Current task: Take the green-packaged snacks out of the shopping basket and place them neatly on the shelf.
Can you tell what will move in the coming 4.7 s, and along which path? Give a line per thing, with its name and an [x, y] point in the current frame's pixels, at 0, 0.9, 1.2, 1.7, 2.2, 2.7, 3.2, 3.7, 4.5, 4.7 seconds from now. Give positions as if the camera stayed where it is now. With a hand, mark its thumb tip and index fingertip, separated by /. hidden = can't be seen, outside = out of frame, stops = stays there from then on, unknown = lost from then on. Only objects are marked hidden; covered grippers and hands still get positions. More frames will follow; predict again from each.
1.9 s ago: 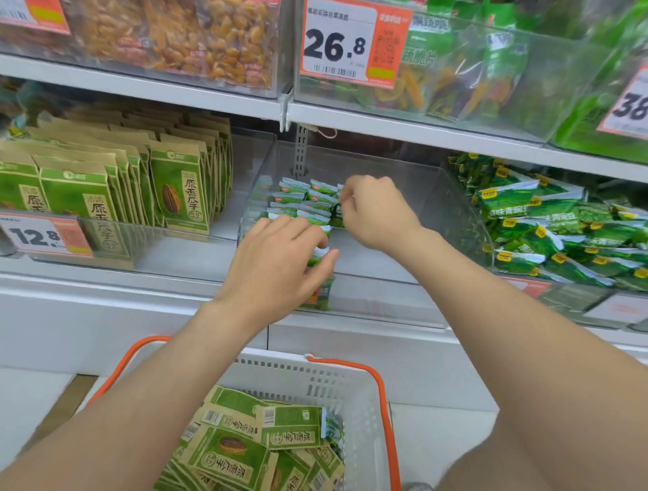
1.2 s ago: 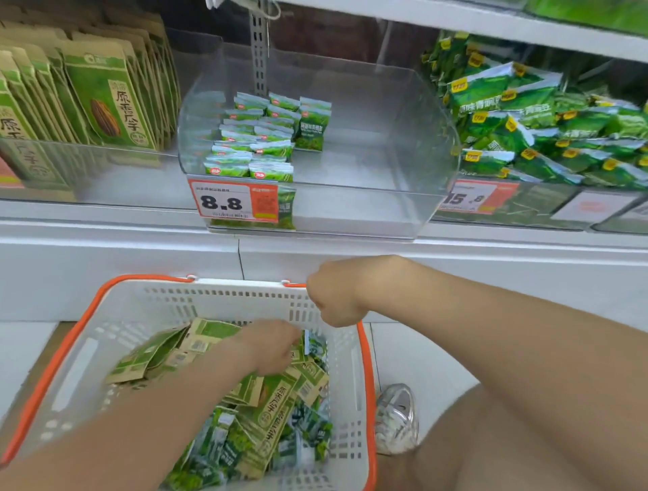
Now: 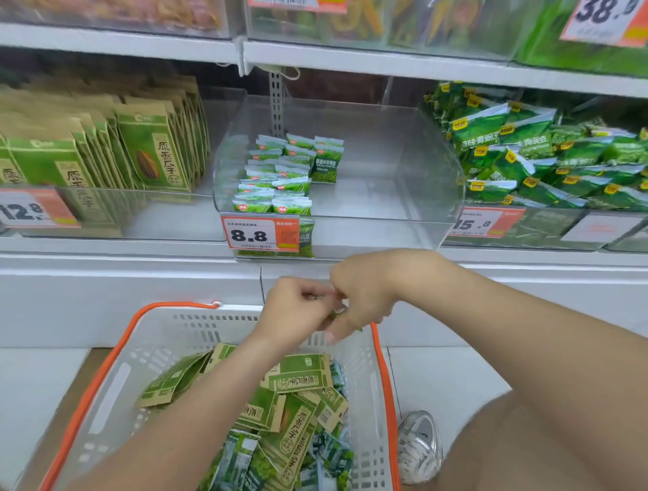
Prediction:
small green pea snack packet: [338, 310] [337, 166] [330, 168] [327, 169] [326, 181] stops
green sunflower seed packet: hidden hidden hidden hidden hidden hidden hidden [290, 430] [247, 314] [268, 294]
left hand: [329, 301]/[341, 310] [280, 191]/[290, 183] [312, 182]/[290, 207] [320, 197]/[316, 196] [316, 196]/[311, 196] [310, 244]/[301, 247] [293, 468]/[303, 438] [286, 439]/[307, 408] [236, 306]/[256, 314] [253, 274]/[274, 282]
right hand: [330, 334]/[363, 315] [335, 163]/[338, 172] [333, 164]/[342, 163] [340, 174]/[347, 166] [345, 170]/[357, 145] [326, 271]/[340, 276] [349, 396]/[355, 404] [330, 372]/[327, 376] [269, 311]/[264, 299] [266, 262]/[268, 248]

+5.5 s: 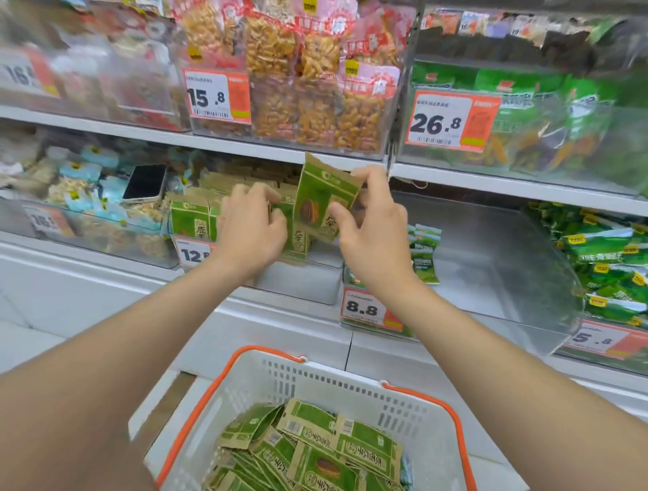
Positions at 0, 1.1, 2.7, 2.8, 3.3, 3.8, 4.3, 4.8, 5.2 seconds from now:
green sunflower seed packet: [324, 199] [293, 228] [291, 230] [291, 230] [291, 230] [291, 230] hidden hidden hidden
green sunflower seed packet: [369, 445] [369, 445] [312, 429] [309, 423] [284, 369] [306, 266] [289, 241] [290, 231] [290, 233]
left hand: [274, 206]/[275, 201] [264, 237]/[257, 188] [284, 420]/[278, 418] [282, 408]/[272, 414] [272, 318]/[264, 328] [273, 310]/[264, 296] [278, 277]/[270, 258] [235, 287]/[249, 255] [239, 283]/[252, 255]
right hand: [334, 208]/[348, 188] [298, 222]/[319, 205] [342, 444]/[325, 423] [330, 423]/[319, 408] [289, 324]/[275, 330] [304, 241]/[325, 229] [296, 237]/[306, 228] [297, 228]/[306, 228] [284, 241]/[310, 227]

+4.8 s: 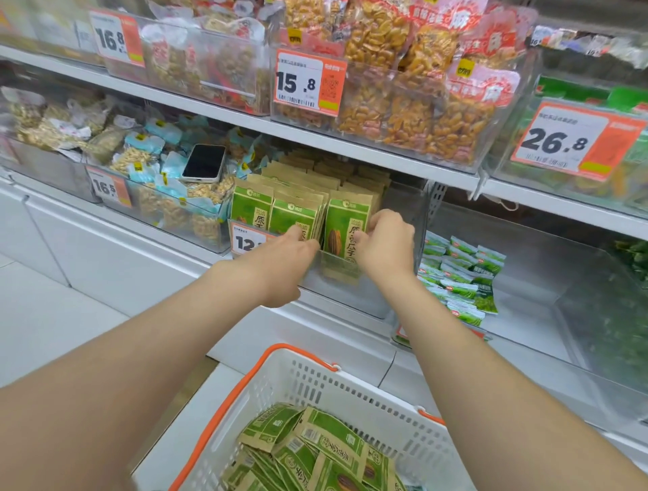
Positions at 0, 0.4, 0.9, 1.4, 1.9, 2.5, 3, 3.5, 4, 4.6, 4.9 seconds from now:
green sunflower seed packet: [339, 480] [339, 480] [339, 480] [339, 480] [335, 486] [337, 490] [334, 435] [350, 316] [383, 234] [333, 244] [335, 245]
left hand: [290, 286]/[307, 254] [295, 282]/[310, 254] [301, 263]/[303, 250] [311, 420]/[301, 411] [319, 430]/[313, 433] [326, 433]/[319, 436] [315, 404]/[342, 385] [341, 274]/[340, 290] [321, 223]/[321, 231] [286, 276]/[304, 249] [303, 293]/[299, 277]
right hand: [361, 232]/[369, 234] [343, 244]/[371, 233] [351, 240]/[363, 242] [343, 415]/[338, 421] outside/[340, 473] outside/[337, 473] [343, 406]/[338, 391] [384, 289]/[376, 335] [390, 236]/[405, 229] [345, 237]/[359, 244] [351, 234]/[366, 237]

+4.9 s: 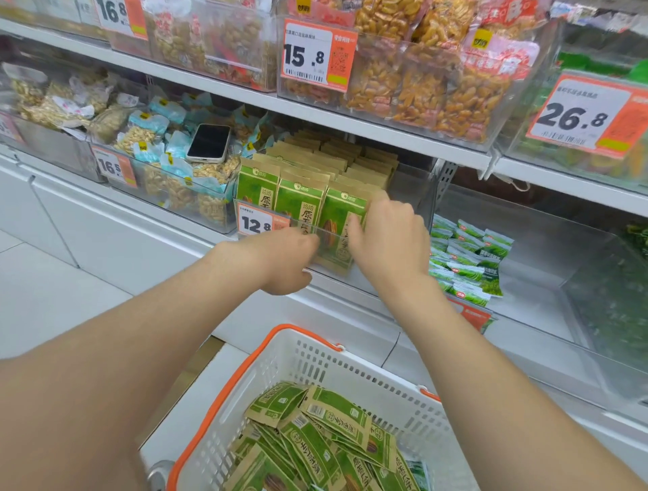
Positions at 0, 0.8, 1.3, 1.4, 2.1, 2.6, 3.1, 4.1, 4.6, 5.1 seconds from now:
green sunflower seed packet: [275, 403] [279, 401] [297, 366] [306, 351] [342, 276] [357, 203] [336, 231] [345, 227] stops
green sunflower seed packet: [336, 416] [336, 416] [336, 416] [336, 416] [336, 416] [336, 416] [336, 416] [339, 420] [331, 406] [364, 310]
left hand: [309, 273]/[305, 257] [267, 365]/[271, 374] [275, 345]/[272, 332] [299, 343]/[288, 332] [334, 268]/[340, 263] [302, 255]/[308, 229] [304, 265]/[312, 230] [314, 395]/[309, 408] [306, 387]/[330, 362] [360, 342]/[364, 331]
right hand: [358, 213]/[373, 216] [286, 436]/[264, 407] [320, 341]/[302, 326] [334, 323]/[316, 303] [366, 253]/[359, 264] [377, 197]/[380, 197] [353, 218]/[369, 215] [341, 451]/[340, 397] [349, 408]/[351, 417] [390, 283]/[397, 274]

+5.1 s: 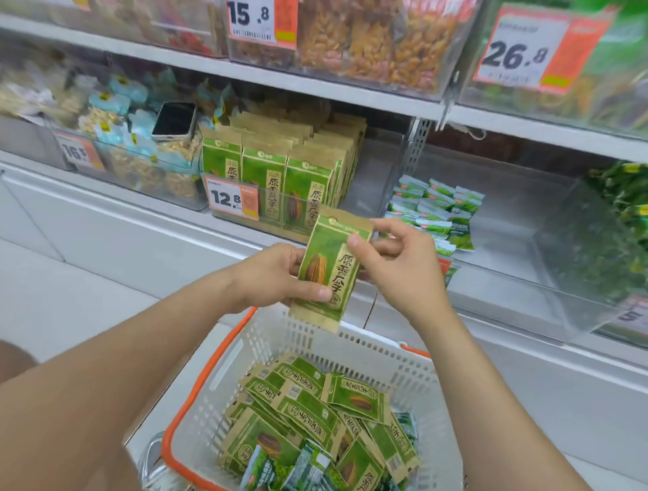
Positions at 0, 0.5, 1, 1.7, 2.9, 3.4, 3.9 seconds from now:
green sunflower seed packet: [331, 268] [361, 178] [360, 169] [365, 155] [355, 187] [362, 171] [354, 168]
left hand: [328, 297]/[332, 288] [345, 239]/[333, 205] [300, 201]/[302, 195] [295, 186]/[295, 187] [334, 201]/[315, 146] [328, 199]/[310, 155] [341, 199]/[321, 154]
right hand: [351, 238]/[359, 231] [372, 179]/[388, 157] [370, 170]/[379, 151] [376, 157]/[385, 138] [380, 173]/[376, 162] [377, 141]/[382, 128] [369, 168]/[391, 138]

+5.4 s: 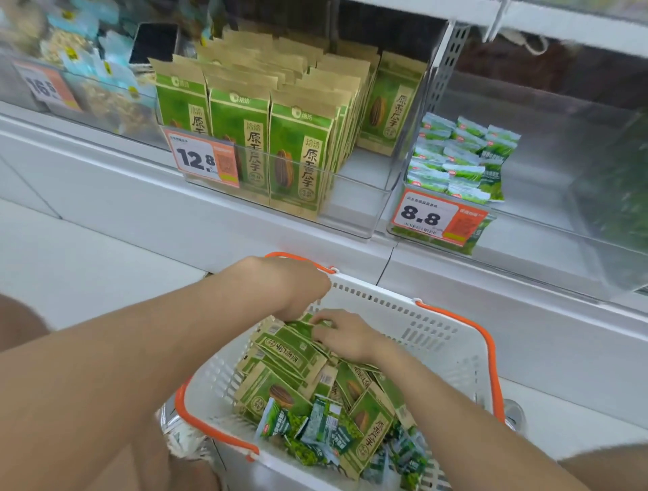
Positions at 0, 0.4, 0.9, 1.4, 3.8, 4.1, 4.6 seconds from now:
green sunflower seed packet: [307, 330] [336, 282] [385, 173] [382, 98] [390, 110] stops
green sunflower seed packet: [367, 351] [367, 351] [367, 351] [367, 351] [352, 350] [328, 301] [319, 276]
left hand: [290, 302]/[313, 294] [319, 272]/[317, 267] [359, 202]/[351, 182] [345, 143]/[327, 86] [324, 321]/[316, 318] [301, 280]/[297, 266] [308, 202]/[313, 221]
right hand: [312, 332]/[312, 336] [353, 273]/[357, 283] [425, 119]/[425, 116] [403, 78]/[402, 66] [353, 381]/[366, 342] [310, 333]/[343, 303] [346, 237]/[350, 225]

